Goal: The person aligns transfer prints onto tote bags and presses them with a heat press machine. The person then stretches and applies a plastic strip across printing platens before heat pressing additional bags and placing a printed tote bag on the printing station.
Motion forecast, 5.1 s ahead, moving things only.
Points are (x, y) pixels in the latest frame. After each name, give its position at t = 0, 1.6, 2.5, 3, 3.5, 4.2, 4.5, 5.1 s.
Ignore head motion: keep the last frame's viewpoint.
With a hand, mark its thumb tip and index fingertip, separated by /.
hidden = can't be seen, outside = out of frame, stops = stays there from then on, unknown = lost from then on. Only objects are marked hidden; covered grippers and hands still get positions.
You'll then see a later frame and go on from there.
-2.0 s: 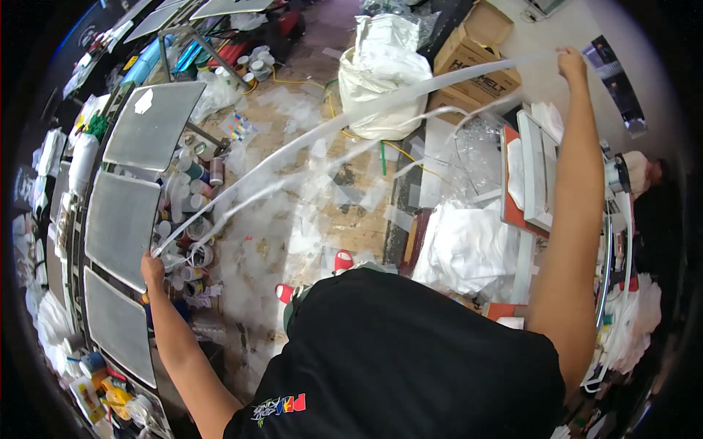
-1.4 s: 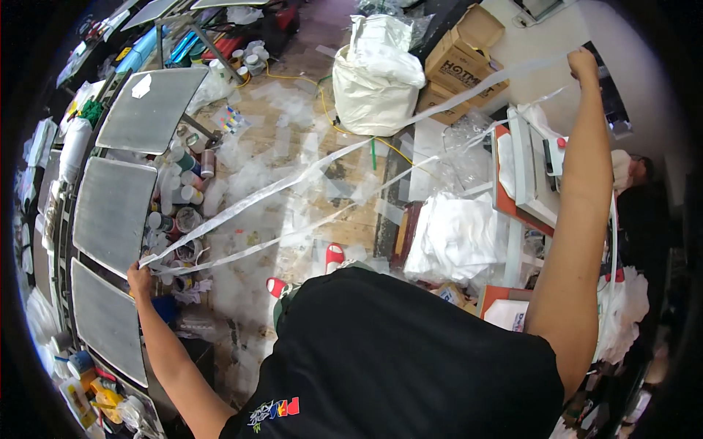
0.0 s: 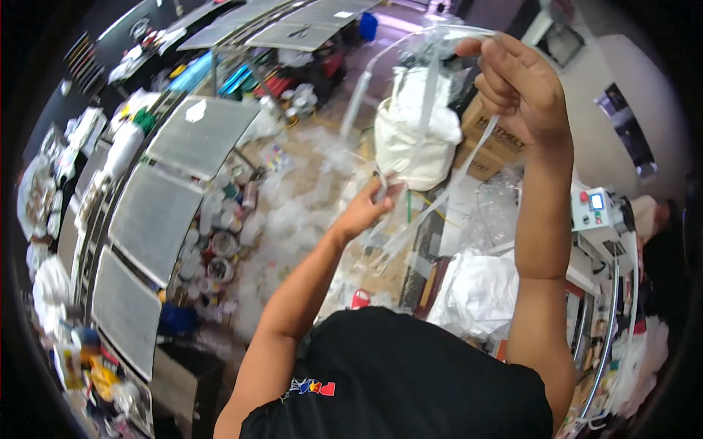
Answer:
long translucent plastic strip: (434, 88) (368, 257) (262, 286) (307, 404) outside outside outside (263, 376)
tangled thin plastic strip: (412, 225) (202, 258) hidden (203, 339) (219, 324) outside hidden hidden
left hand: (393, 204)/(392, 174) (111, 117)/(118, 105) (146, 417)/(110, 369) (295, 396)/(294, 378) (212, 341)/(208, 336) outside outside (238, 391)/(229, 368)
right hand: (494, 44)/(459, 49) (550, 70)/(551, 63) (276, 266)/(283, 261) (303, 404)/(304, 394) outside outside outside (302, 373)/(305, 369)

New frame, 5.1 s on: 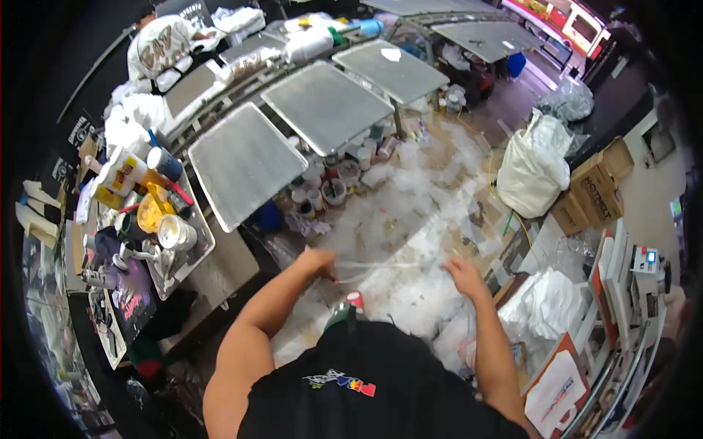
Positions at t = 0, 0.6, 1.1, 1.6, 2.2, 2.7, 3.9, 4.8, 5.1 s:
long translucent plastic strip: (390, 266) (372, 123) (356, 124) (335, 109) (326, 101) (323, 102) (333, 107) (324, 96) (321, 92)
left hand: (338, 278)/(339, 254) (314, 146)/(319, 151) (293, 168)/(295, 173) (285, 142)/(286, 144) (281, 137)/(279, 139) (279, 134)/(278, 140) (294, 138)/(295, 146) (290, 123)/(288, 124) (293, 120)/(288, 115)
right hand: (447, 266)/(446, 267) (421, 112)/(420, 119) (404, 97)/(404, 100) (381, 89)/(381, 90) (368, 86)/(367, 84) (367, 87)/(367, 87) (368, 86)/(365, 84) (360, 85)/(359, 83) (359, 84)/(354, 79)

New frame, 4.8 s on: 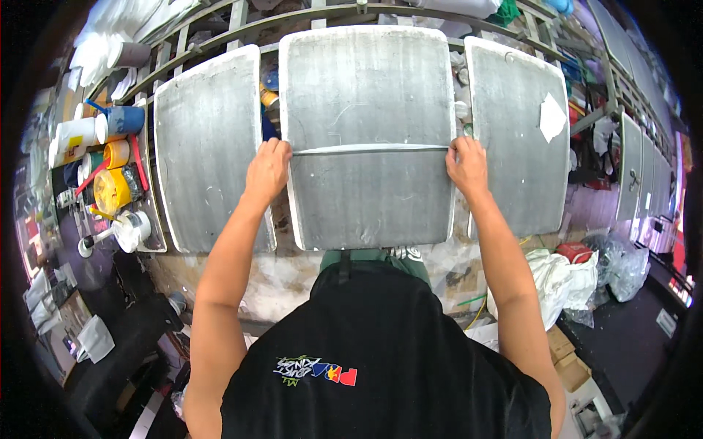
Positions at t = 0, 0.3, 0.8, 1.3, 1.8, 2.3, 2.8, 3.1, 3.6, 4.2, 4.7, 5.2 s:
long translucent plastic strip: (371, 147) (370, 142) (372, 139) (414, 138) (414, 138) hidden hidden hidden hidden hidden hidden hidden
heat press head with control panel: hidden hidden hidden hidden (457, 436) (457, 436) (457, 436) (457, 436) (457, 436) (455, 438) outside outside
left hand: (290, 156)/(286, 155) (293, 164)/(290, 146) (337, 173)/(334, 141) (311, 163)/(297, 134) (474, 248)/(486, 246) (446, 320)/(452, 314) (427, 397)/(427, 396) (408, 437)/(407, 438) outside outside outside outside
right hand: (453, 151)/(454, 148) (450, 154)/(453, 138) (401, 173)/(412, 141) (444, 230)/(453, 220) (394, 350)/(390, 348) (344, 361)/(343, 361) (352, 433)/(349, 431) outside (338, 436)/outside unknown

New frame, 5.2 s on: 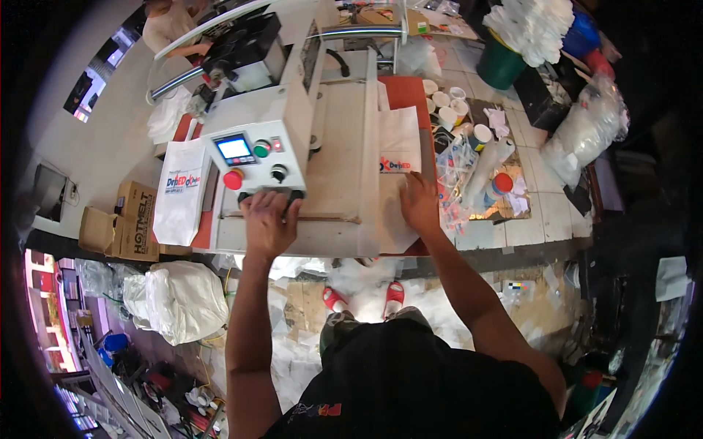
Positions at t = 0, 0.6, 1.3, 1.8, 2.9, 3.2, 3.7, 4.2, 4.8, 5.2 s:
heat press head with control panel: (294, 148) (350, 146) stops
small clear transfer film: (192, 181) (192, 181) (192, 181) (210, 175) (274, 307) (321, 374) hidden hidden hidden hidden
left hand: (296, 202)/(286, 210) (310, 276)/(304, 246) (238, 380)/(235, 376) (218, 377)/(220, 378) (168, 312)/(170, 314) (170, 275)/(170, 274) (182, 181)/(184, 166) (183, 181)/(183, 167) (152, 235)/(148, 233) (188, 348)/(185, 345)
right hand: (403, 190)/(410, 176) (374, 215)/(364, 194) (263, 197)/(258, 186) (220, 168)/(225, 162) (282, 325)/(286, 325) (304, 335)/(308, 342) (339, 327)/(343, 328) (319, 342)/(320, 344) (300, 283)/(306, 283) (287, 236)/(303, 230)

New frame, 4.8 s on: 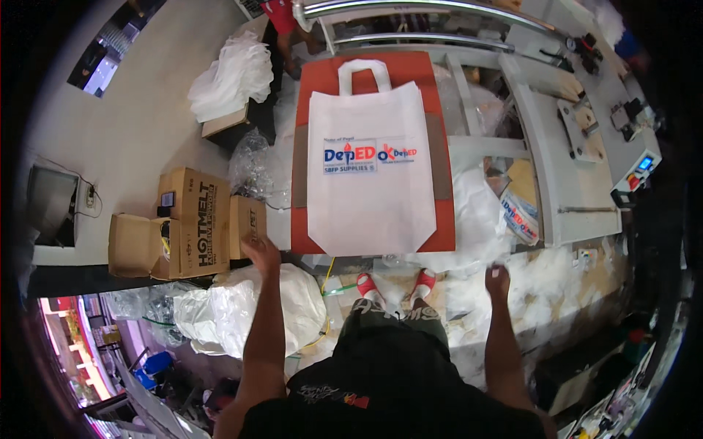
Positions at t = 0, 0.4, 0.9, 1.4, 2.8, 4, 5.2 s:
blank white tote bag: (478, 219) (478, 219) (480, 210) (471, 207) (359, 52) (366, 160) (368, 168)
left hand: (261, 238)/(252, 234) (313, 372)/(306, 369) (393, 273)/(384, 267) (394, 286)/(387, 277) (223, 155)/(201, 119) (369, 186)/(357, 155) (316, 210)/(307, 199)
right hand: (490, 268)/(494, 268) (471, 220)/(488, 212) (479, 224)/(496, 215) (479, 216)/(491, 210) (535, 112)/(537, 88) (375, 120)/(392, 92) (434, 204)/(445, 199)

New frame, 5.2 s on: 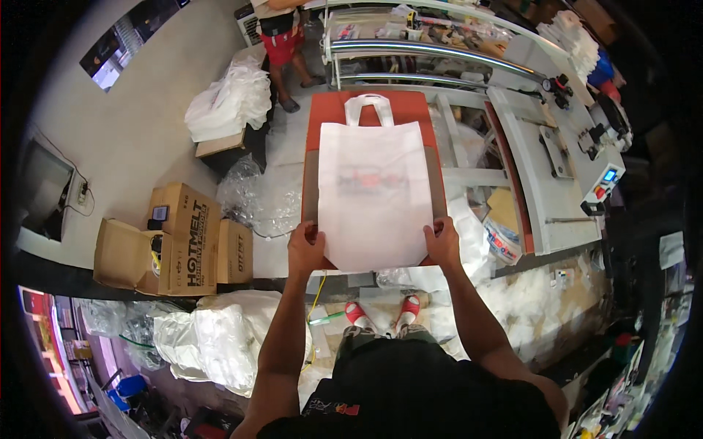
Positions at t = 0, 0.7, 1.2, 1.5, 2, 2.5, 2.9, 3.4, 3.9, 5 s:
DepEd logo transfer print: (492, 239) (492, 239) (492, 239) (492, 237) (490, 239) (486, 236) (493, 238) (485, 278) (477, 288) (413, 215)
left hand: (321, 234)/(312, 224) (277, 254)/(274, 252) (379, 370)/(367, 367) (396, 362)/(384, 360) (403, 348)/(396, 345) (404, 352)/(398, 348) (427, 328)/(423, 322) (463, 295)/(457, 282) (464, 284)/(460, 288) (368, 218)/(368, 221)
right hand: (427, 228)/(437, 224) (474, 262)/(480, 256) (484, 247)/(494, 231) (489, 246)/(498, 230) (496, 241)/(499, 235) (484, 245)/(492, 230) (501, 245)/(502, 244) (491, 278)/(491, 279) (489, 281)/(490, 278) (503, 286)/(505, 282)

